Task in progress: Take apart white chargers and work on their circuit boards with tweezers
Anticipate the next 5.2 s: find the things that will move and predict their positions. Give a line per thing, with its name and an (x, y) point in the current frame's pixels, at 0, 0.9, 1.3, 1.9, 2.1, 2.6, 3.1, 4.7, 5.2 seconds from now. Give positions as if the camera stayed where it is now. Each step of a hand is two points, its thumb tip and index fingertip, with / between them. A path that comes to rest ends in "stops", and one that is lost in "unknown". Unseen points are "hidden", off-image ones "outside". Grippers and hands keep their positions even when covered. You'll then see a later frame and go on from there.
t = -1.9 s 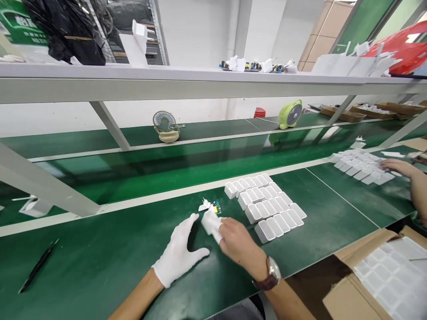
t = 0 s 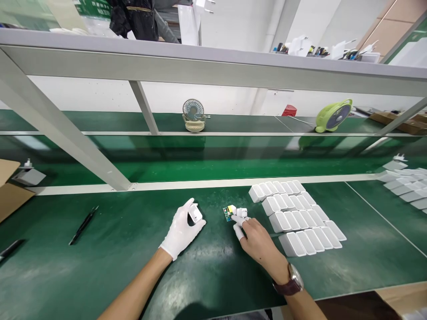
white charger shell: (195, 213) (195, 213) (196, 220) (200, 225) (201, 226) (202, 227) (202, 227) (203, 227) (206, 224)
circuit board with white plug cap: (234, 213) (224, 209) (219, 216) (210, 223) (210, 223) (208, 223) (207, 224) (206, 223) (206, 230)
right hand: (240, 224)/(237, 222) (231, 216)/(223, 200) (223, 223)/(219, 205) (222, 233)/(214, 214) (223, 232)/(212, 215) (220, 234)/(212, 215) (219, 234)/(211, 216) (218, 235)/(211, 214) (213, 233)/(209, 214)

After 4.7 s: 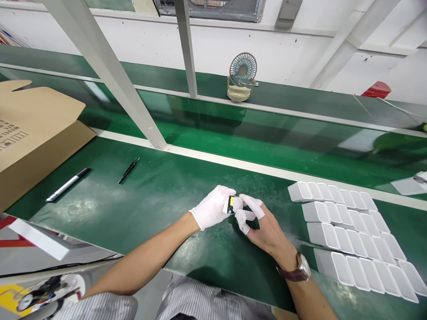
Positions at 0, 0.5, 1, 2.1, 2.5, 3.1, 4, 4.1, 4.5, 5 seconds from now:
white charger shell: (228, 204) (234, 204) (231, 201) (235, 207) (239, 199) (234, 203) (236, 204) (239, 204) (238, 204) (236, 206)
circuit board with white plug cap: (236, 204) (234, 210) (230, 198) (227, 198) (242, 186) (227, 197) (241, 189) (239, 191) stops
right hand: (244, 218)/(242, 197) (238, 214)/(240, 196) (240, 216)/(234, 205) (237, 217)/(231, 209) (244, 211)/(241, 204) (235, 210)/(235, 197) (246, 200)/(239, 195) (248, 199)/(237, 199) (245, 200)/(238, 202) (244, 200)/(235, 203)

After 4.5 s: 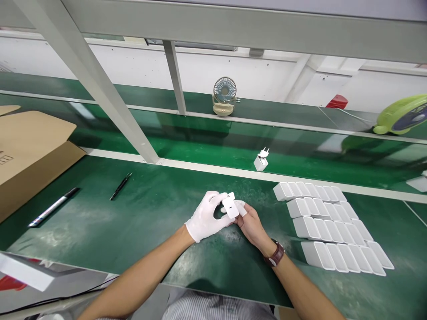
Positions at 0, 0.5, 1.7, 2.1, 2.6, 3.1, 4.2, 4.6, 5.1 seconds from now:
white charger shell: (230, 208) (229, 210) (234, 227) (229, 216) (229, 200) (231, 199) (240, 200) (236, 194) (226, 198)
circuit board with white plug cap: (230, 197) (230, 198) (240, 207) (225, 199) (228, 192) (228, 190) (236, 193) (240, 193) (237, 198)
black tweezers: (121, 187) (121, 187) (121, 187) (121, 187) (121, 187) (121, 187) (221, 188) (250, 189) (258, 193)
left hand: (231, 219)/(228, 195) (230, 220)/(227, 198) (240, 233)/(228, 225) (231, 218)/(225, 214) (219, 209)/(217, 203) (196, 158)/(189, 156) (228, 210)/(228, 204) (241, 203)/(236, 190) (223, 192)/(233, 195)
right hand: (236, 203)/(230, 206) (234, 204)/(228, 207) (241, 202)/(227, 212) (239, 205)/(230, 205) (235, 212)/(233, 206) (237, 207)/(237, 196) (239, 221)/(235, 219) (271, 197)/(265, 191) (264, 198)/(261, 190)

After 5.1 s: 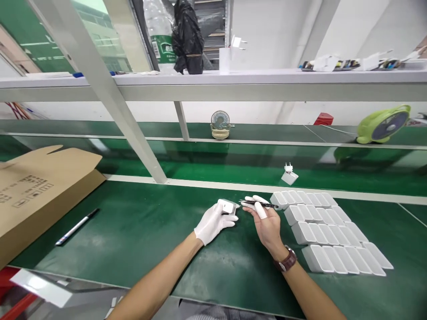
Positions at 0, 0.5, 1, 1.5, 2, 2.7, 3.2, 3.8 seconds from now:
white charger shell: (227, 207) (223, 211) (221, 212) (224, 210) (228, 210) (214, 209) (210, 214) (213, 218)
circuit board with white plug cap: (236, 206) (228, 202) (225, 201) (223, 198) (227, 197) (218, 199) (210, 205) (212, 208)
black tweezers: (259, 204) (253, 204) (253, 213) (246, 216) (240, 220) (244, 218) (252, 221) (246, 230)
left hand: (223, 202)/(233, 205) (215, 200)/(229, 204) (217, 201)/(228, 202) (221, 202)/(222, 204) (225, 204)/(233, 202) (213, 198)/(223, 205) (208, 199)/(212, 203) (212, 204)/(213, 207)
right hand: (257, 203)/(255, 198) (245, 202)/(242, 196) (243, 206)/(242, 205) (244, 205)/(240, 206) (242, 207)/(236, 208) (241, 210)/(235, 206) (235, 217)/(234, 212) (226, 232)/(222, 223)

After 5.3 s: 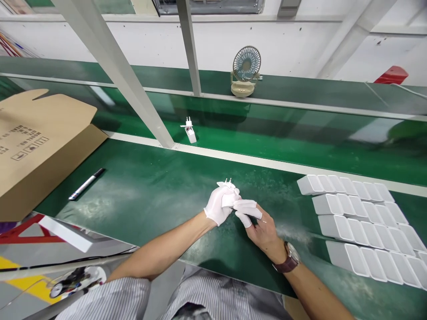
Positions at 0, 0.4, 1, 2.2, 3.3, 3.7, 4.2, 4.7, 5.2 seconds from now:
white charger shell: (228, 200) (228, 200) (226, 190) (229, 195) (227, 197) (230, 195) (225, 190) (231, 191) (231, 191)
circuit board with white plug cap: (226, 186) (225, 186) (224, 179) (230, 184) (226, 183) (227, 180) (223, 177) (234, 182) (233, 181)
black tweezers: (250, 213) (248, 210) (265, 198) (255, 209) (247, 213) (251, 211) (262, 200) stops
left hand: (234, 193)/(229, 192) (233, 191)/(229, 189) (219, 170)/(230, 181) (225, 174)/(235, 184) (231, 188)/(231, 186) (233, 188)/(233, 185) (216, 168)/(227, 177) (219, 172)/(235, 182) (220, 172)/(235, 182)
right hand: (240, 216)/(235, 210) (240, 210)/(235, 205) (261, 198)/(258, 191) (245, 212)/(244, 203) (239, 213)/(233, 209) (241, 213)/(234, 206) (253, 201)/(249, 196) (256, 199)/(253, 193) (253, 202)/(251, 195)

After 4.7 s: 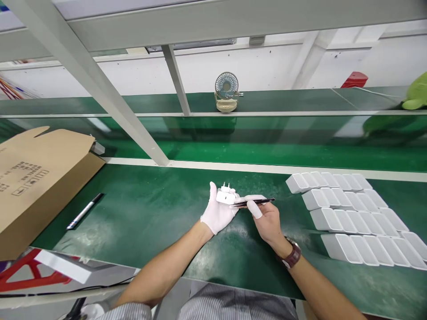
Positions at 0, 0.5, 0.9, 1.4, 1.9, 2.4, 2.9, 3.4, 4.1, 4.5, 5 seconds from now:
circuit board with white plug cap: (227, 189) (226, 189) (227, 190) (228, 192) (222, 191) (220, 192) (220, 191) (220, 191) (218, 188) stops
black tweezers: (252, 203) (253, 204) (253, 208) (253, 211) (248, 216) (243, 216) (245, 219) (242, 215) (259, 207) stops
left hand: (213, 182)/(228, 189) (213, 182)/(227, 189) (219, 183)/(233, 192) (221, 183)/(234, 193) (229, 193)/(229, 194) (228, 200)/(226, 196) (230, 201)/(228, 194) (227, 198)/(226, 193) (209, 181)/(225, 187) (206, 181)/(222, 186) (213, 181)/(224, 185)
right hand: (248, 203)/(245, 198) (245, 206)/(243, 200) (243, 210)/(241, 204) (243, 212)/(241, 206) (240, 217)/(234, 212) (236, 218)/(230, 214) (237, 219)/(230, 214) (235, 215)/(228, 212) (250, 208)/(245, 199) (248, 208)/(243, 201) (250, 205)/(245, 197)

